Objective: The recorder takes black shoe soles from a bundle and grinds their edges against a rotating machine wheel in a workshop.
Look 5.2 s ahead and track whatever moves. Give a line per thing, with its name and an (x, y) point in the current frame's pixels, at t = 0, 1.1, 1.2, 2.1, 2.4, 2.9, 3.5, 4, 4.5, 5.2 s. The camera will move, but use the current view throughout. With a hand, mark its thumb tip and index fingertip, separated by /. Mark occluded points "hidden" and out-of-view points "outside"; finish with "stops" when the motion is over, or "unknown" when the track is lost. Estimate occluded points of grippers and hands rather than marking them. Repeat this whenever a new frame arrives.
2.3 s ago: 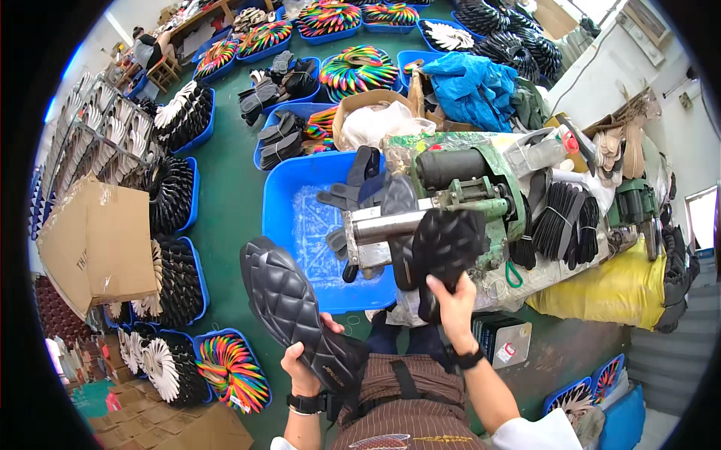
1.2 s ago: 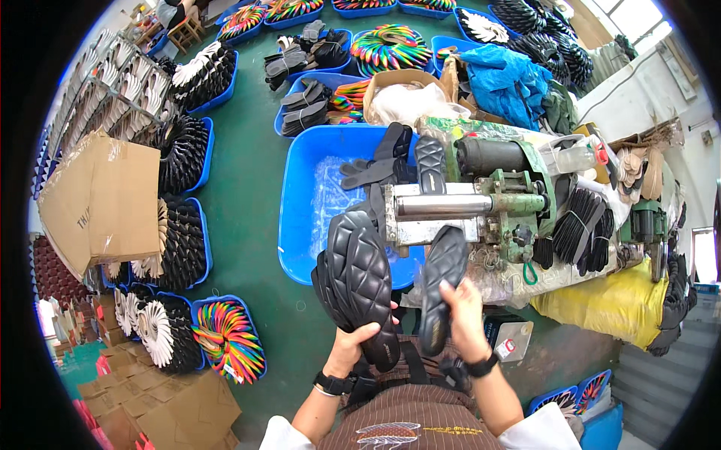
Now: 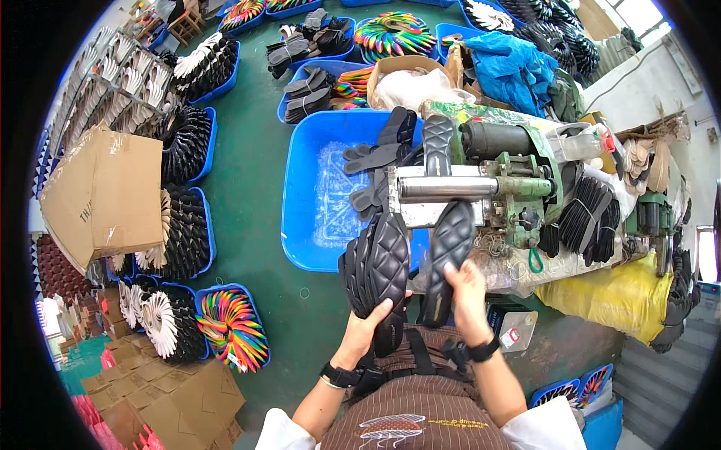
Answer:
stack of black quilted soles: (377, 279) (386, 282) (387, 284) (407, 285) (435, 249) hidden hidden hidden hidden hidden
large banded bundle of black soles: (584, 214) (584, 214) (584, 214) (584, 214) (584, 214) (584, 214) (582, 217) (599, 258) (602, 253) (582, 250)
left hand: (395, 307)/(388, 284) (394, 290)/(396, 273) (394, 289)/(399, 272) (401, 279)/(416, 282) (409, 269)/(401, 251) (430, 281)/(419, 267) (548, 275)/(536, 268) (577, 232)/(582, 242) (614, 262)/(585, 213) (595, 266)/(571, 240)
right hand: (442, 264)/(445, 265) (442, 272)/(448, 278) (451, 267)/(459, 277) (433, 281)/(427, 276) (439, 247)/(436, 254) (548, 266)/(550, 264) (586, 217)/(594, 219) (609, 294)/(621, 283) (622, 273)/(605, 246) (600, 288)/(603, 238)

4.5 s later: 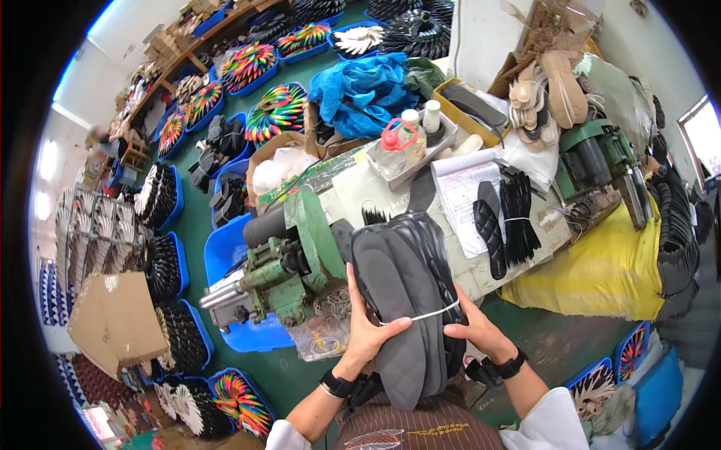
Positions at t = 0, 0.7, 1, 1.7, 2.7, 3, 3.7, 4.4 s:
large banded bundle of black soles: (406, 304) (377, 307) (383, 300) (391, 289) (364, 260) stops
thick stack of black quilted soles: hidden hidden hidden hidden (391, 388) (347, 388) (219, 370) (218, 355)
left hand: (410, 319)/(353, 266) (381, 330)/(360, 299) (384, 322)/(353, 293) (394, 315)/(363, 278) (413, 351)/(434, 334) (348, 413)/(367, 357) (244, 405)/(235, 379) (225, 383)/(220, 362)
right hand: (445, 326)/(446, 278) (398, 356)/(422, 276) (408, 341)/(429, 280) (409, 324)/(430, 276) (444, 397)/(403, 352) (393, 393)/(327, 351) (234, 400)/(238, 370) (237, 369)/(244, 351)

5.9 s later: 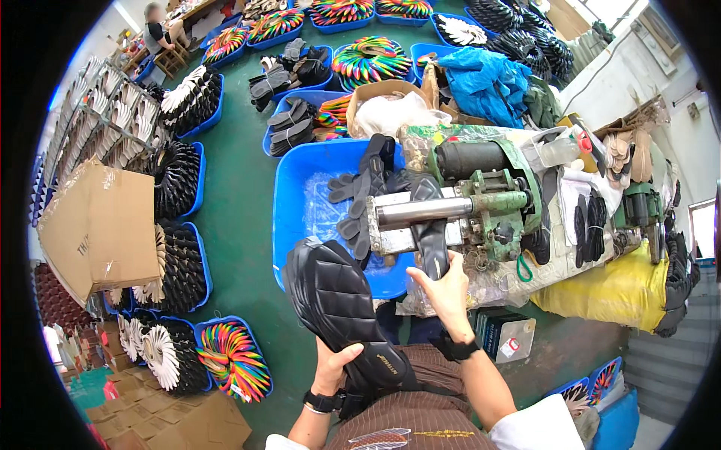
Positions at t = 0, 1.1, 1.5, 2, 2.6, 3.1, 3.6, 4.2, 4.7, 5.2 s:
thick stack of black quilted soles: (341, 309) (318, 301) (328, 308) (355, 288) (359, 302) (368, 302) (366, 300) (370, 304) (367, 295) (363, 290)
left hand: (357, 347)/(348, 318) (351, 334)/(339, 307) (358, 346)/(351, 321) (395, 339)/(373, 305) (372, 337)/(372, 300) (386, 336)/(376, 300) (390, 341)/(370, 306) (381, 329)/(374, 305) (386, 327)/(372, 302) (388, 322)/(386, 301)
right hand: (414, 269)/(448, 251) (431, 314)/(437, 297) (419, 297)/(422, 282) (382, 327)/(392, 303) (432, 262)/(431, 258) (429, 283)/(433, 281) (433, 279)/(438, 274) (403, 291)/(403, 290) (392, 318)/(395, 310) (417, 294)/(421, 296)

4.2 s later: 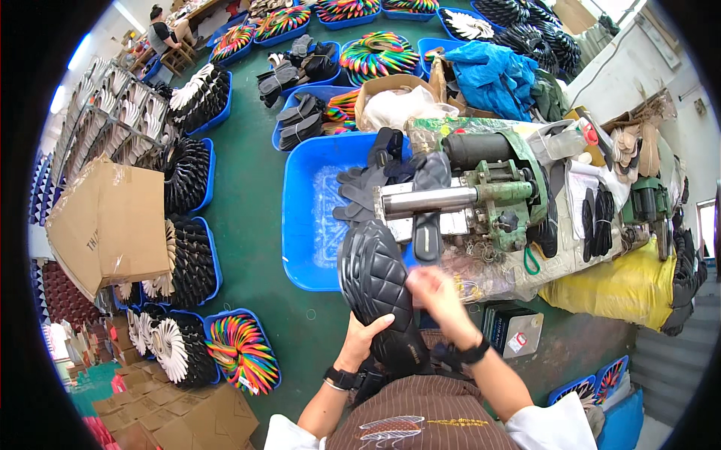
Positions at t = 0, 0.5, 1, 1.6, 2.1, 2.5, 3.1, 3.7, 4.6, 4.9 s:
large banded bundle of black soles: (548, 225) (548, 225) (548, 225) (548, 225) (548, 225) (548, 225) (548, 225) (541, 194) (623, 203) (618, 212)
thick stack of black quilted soles: (379, 290) (375, 282) (372, 277) (379, 280) (387, 285) (387, 291) hidden hidden hidden hidden
left hand: (388, 316)/(383, 292) (393, 314)/(380, 289) (395, 309)/(394, 288) (384, 301)/(382, 289) (386, 299)/(386, 288) (379, 295)/(393, 292) outside (682, 283)/(693, 281) (597, 236)/(583, 215) (590, 251)/(586, 239)
right hand: (411, 279)/(411, 277) (400, 305)/(402, 298) (425, 282)/(428, 284) (437, 248)/(437, 250) (407, 285)/(410, 284) (409, 283)/(408, 284) (463, 295)/(459, 296) (524, 203)/(539, 202) (599, 239)/(613, 220) (597, 251)/(619, 218)

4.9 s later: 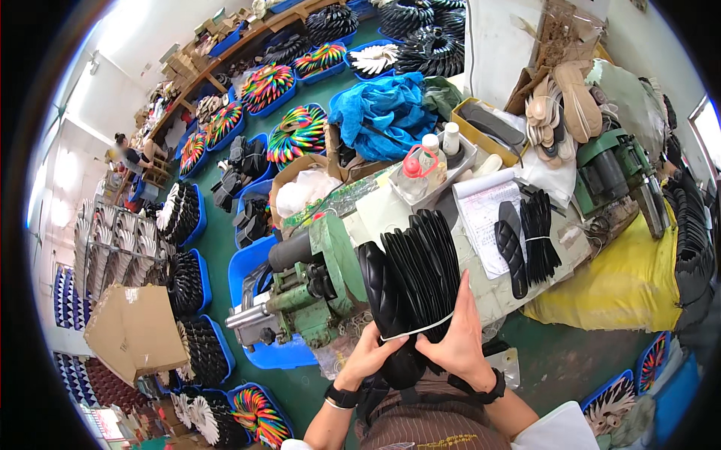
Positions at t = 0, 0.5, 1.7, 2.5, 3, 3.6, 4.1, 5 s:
large banded bundle of black soles: (413, 290) (492, 232) (420, 273) stops
handful of black quilted soles: hidden (383, 358) (285, 391) (232, 390) (218, 384) (217, 375) (235, 376) (309, 379)
left hand: (407, 338)/(406, 321) (376, 379)/(378, 344) (277, 392)/(278, 370) (251, 411)/(250, 389) (224, 382)/(227, 369) (228, 382)/(236, 378) (244, 390)/(251, 385) (335, 392)/(333, 385)
right hand: (418, 337)/(470, 272) (480, 256)/(511, 228) (314, 380)/(308, 355) (263, 401)/(267, 385) (285, 375)/(286, 368) (278, 353)/(279, 352) (254, 393)/(256, 383) (396, 304)/(398, 287)

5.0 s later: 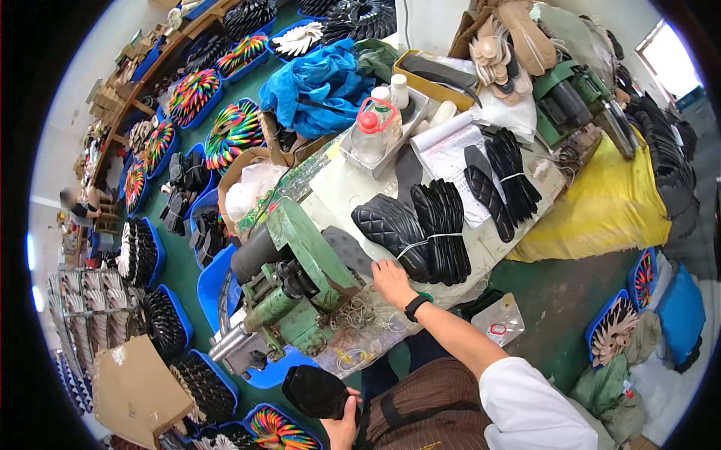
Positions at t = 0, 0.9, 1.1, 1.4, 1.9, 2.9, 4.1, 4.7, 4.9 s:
handful of black quilted soles: (318, 393) (343, 322) (346, 320) (358, 304) (370, 303) hidden hidden hidden hidden
small banded bundle of black soles: (443, 231) (438, 223) (438, 227) (462, 260) (454, 292) (396, 316) (400, 322) (375, 348) (374, 349)
loose black quilted soles: (489, 193) (489, 193) (489, 193) (489, 193) (489, 193) (478, 183) hidden (375, 247) (375, 247)
left hand: (351, 397)/(345, 391) (390, 327)/(386, 323) (392, 328)/(388, 323) (408, 318)/(401, 305) (436, 336)/(418, 313) (415, 347)/(390, 319) (423, 374)/(401, 332) (410, 382)/(387, 345) (408, 385)/(385, 349)
right hand: (378, 282)/(375, 263) (427, 239)/(460, 222) (444, 248)/(449, 227) (492, 303)/(464, 263) (502, 321)/(460, 299) (469, 209)/(485, 187) (432, 326)/(421, 292) (383, 279)/(391, 243) (399, 245)/(421, 226)

